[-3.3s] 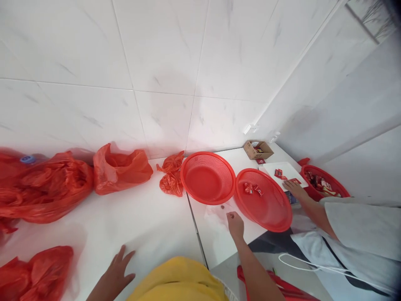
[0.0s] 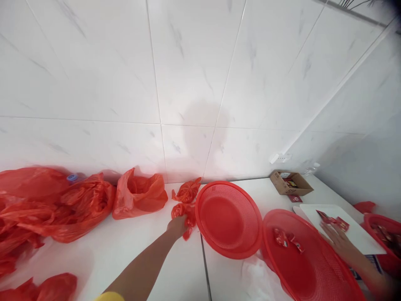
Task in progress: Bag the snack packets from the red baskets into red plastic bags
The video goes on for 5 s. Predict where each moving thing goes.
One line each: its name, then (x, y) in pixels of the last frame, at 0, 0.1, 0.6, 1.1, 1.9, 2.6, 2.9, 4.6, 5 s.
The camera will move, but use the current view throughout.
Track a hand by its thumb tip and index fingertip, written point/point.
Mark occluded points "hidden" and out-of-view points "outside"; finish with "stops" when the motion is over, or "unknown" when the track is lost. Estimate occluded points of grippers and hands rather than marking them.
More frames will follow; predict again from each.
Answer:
red plastic bag with handles: (184, 217) (182, 219) (172, 250) (166, 261) (171, 270) (163, 288) (158, 279) (134, 263) (143, 265)
white tissue: (261, 280) (261, 280) (261, 280) (261, 280) (261, 280) (261, 280) (210, 269) (191, 193) (205, 194)
left hand: (190, 225)/(187, 219) (185, 228)/(183, 223) (159, 271)/(164, 258) (132, 283)/(132, 270) (151, 298)/(159, 279) (136, 281)/(136, 278) (121, 271)/(123, 271) (102, 295)/(102, 292) (115, 287)/(116, 290)
right hand: (319, 243)/(316, 238) (314, 242)/(310, 237) (180, 259)/(181, 260) (203, 255)/(202, 252) (187, 257)/(190, 247) unknown

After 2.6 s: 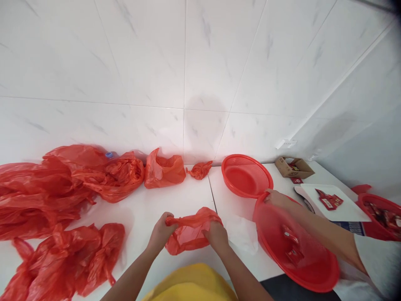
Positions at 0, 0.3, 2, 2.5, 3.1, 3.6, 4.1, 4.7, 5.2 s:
red plastic bag with handles: (191, 232) (187, 227) (167, 216) (174, 216) (193, 201) (195, 217) (194, 215) (176, 209) (176, 209)
white tissue: (242, 233) (226, 222) (206, 171) (217, 173) (219, 176) stops
handful of red snack packets: (294, 253) (294, 253) (294, 253) (294, 253) (247, 212) (235, 209) (212, 203) (176, 214) (169, 214)
red snack packets: (289, 235) (289, 235) (289, 235) (289, 235) (289, 235) (289, 235) (258, 223) (231, 212) (184, 190)
left hand: (174, 222)/(173, 221) (162, 216)/(163, 217) (152, 229)/(149, 230) (160, 225)/(159, 228) (182, 212)/(180, 213) (177, 227)/(175, 231) (176, 221)/(174, 225) (171, 221)/(170, 221) (167, 222)/(167, 218)

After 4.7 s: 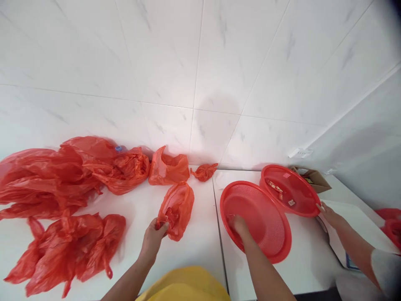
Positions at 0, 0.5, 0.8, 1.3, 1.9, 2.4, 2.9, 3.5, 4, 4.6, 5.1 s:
red plastic bag with handles: (176, 210) (174, 210) (177, 215) (178, 214) (181, 217) (175, 216) (183, 222) (182, 229) (186, 239) (180, 242) (181, 254)
handful of red snack packets: (172, 217) (170, 218) (169, 218) (171, 215) (171, 216) (166, 218) (170, 219) (175, 229) hidden hidden hidden
red snack packets: (232, 221) (187, 194) (182, 211) (182, 211) (183, 214) (179, 216) (181, 223) (186, 230) (182, 232) hidden hidden
left hand: (169, 222)/(169, 221) (165, 222)/(166, 217) (163, 222)/(164, 216) (162, 219)/(164, 213) (154, 213)/(155, 211) (150, 215)/(151, 204) (163, 219)/(167, 203) (152, 224)/(152, 228) (146, 213)/(148, 223) (181, 216)/(183, 221) (176, 235)/(179, 238)
right hand: (233, 212)/(234, 216) (188, 192)/(189, 192) (184, 213)/(186, 205) (198, 208)/(203, 196) (211, 214)/(210, 209) (204, 209)/(204, 200) (213, 232)/(209, 227) (217, 229)/(216, 233) (232, 205)/(232, 212) (180, 223)/(178, 217) (182, 221)/(181, 232)

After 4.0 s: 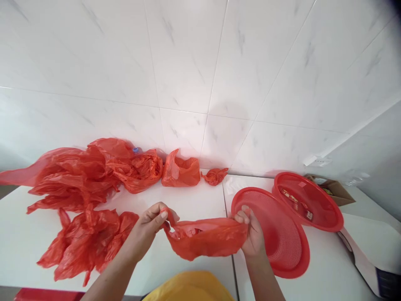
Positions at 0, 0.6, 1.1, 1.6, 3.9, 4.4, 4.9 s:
red plastic bag with handles: (206, 237) (201, 239) (196, 253) (198, 252) (120, 238) (119, 229) (119, 229)
left hand: (167, 209)/(168, 219) (199, 216)/(200, 221) (189, 235)/(192, 238) (195, 227)/(193, 231) (113, 237)/(116, 222) (140, 207)/(134, 197) (179, 155)/(172, 146)
right hand: (247, 210)/(248, 216) (198, 222)/(194, 216) (195, 221)/(194, 232) (200, 230)/(197, 229) unknown

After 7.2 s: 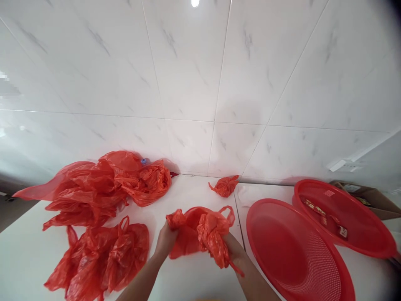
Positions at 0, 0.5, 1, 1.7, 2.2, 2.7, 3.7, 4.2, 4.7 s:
wide-open red plastic bag: (188, 232) (188, 179) stops
crumpled bunch of red bags: (214, 234) (205, 237) (190, 219) (187, 208) stops
red plastic bag with handles: hidden (229, 224) (218, 250) (219, 257) (212, 237) (204, 231) (217, 257) (213, 269) (202, 269)
left hand: (177, 226)/(178, 215) (185, 209)/(182, 198) (192, 247)/(193, 225) (212, 265)/(210, 256) (183, 216)/(184, 223) (181, 252)/(176, 240) (186, 260)/(184, 273) (173, 247)/(175, 246) (180, 242)/(183, 237)
right hand: (211, 229)/(209, 234) (219, 234)/(219, 226) (227, 268)/(223, 259) (237, 256)/(235, 256) (254, 258)/(249, 257) (242, 244)/(239, 247) (251, 264)/(252, 259) (251, 259)/(244, 260) (280, 276)/(271, 278)

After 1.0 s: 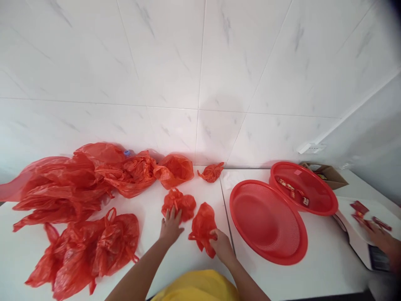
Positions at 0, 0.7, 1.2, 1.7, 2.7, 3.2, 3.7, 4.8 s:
crumpled bunch of red bags: (179, 205) (175, 195) stops
red plastic bag with handles: (204, 227) (205, 231) (198, 215) (190, 211) (202, 231) (199, 241) (190, 242) (197, 230)
round red plastic basket: (268, 222) (268, 222) (268, 222) (268, 222) (268, 222) (268, 222) (267, 220) (311, 261)
left hand: (181, 229)/(182, 210) (199, 239)/(197, 233) (170, 199)/(171, 206) (169, 231)/(164, 222) (174, 236)/(173, 247) (162, 229)/(164, 227) (168, 223)/(171, 219) (182, 215)/(185, 210)
right hand: (212, 241)/(209, 234) (219, 227)/(218, 228) (234, 227)/(230, 228) (224, 218)/(222, 221) (232, 233)/(233, 229) (231, 228)/(226, 231) (255, 240)/(248, 243) (299, 224)/(294, 223)

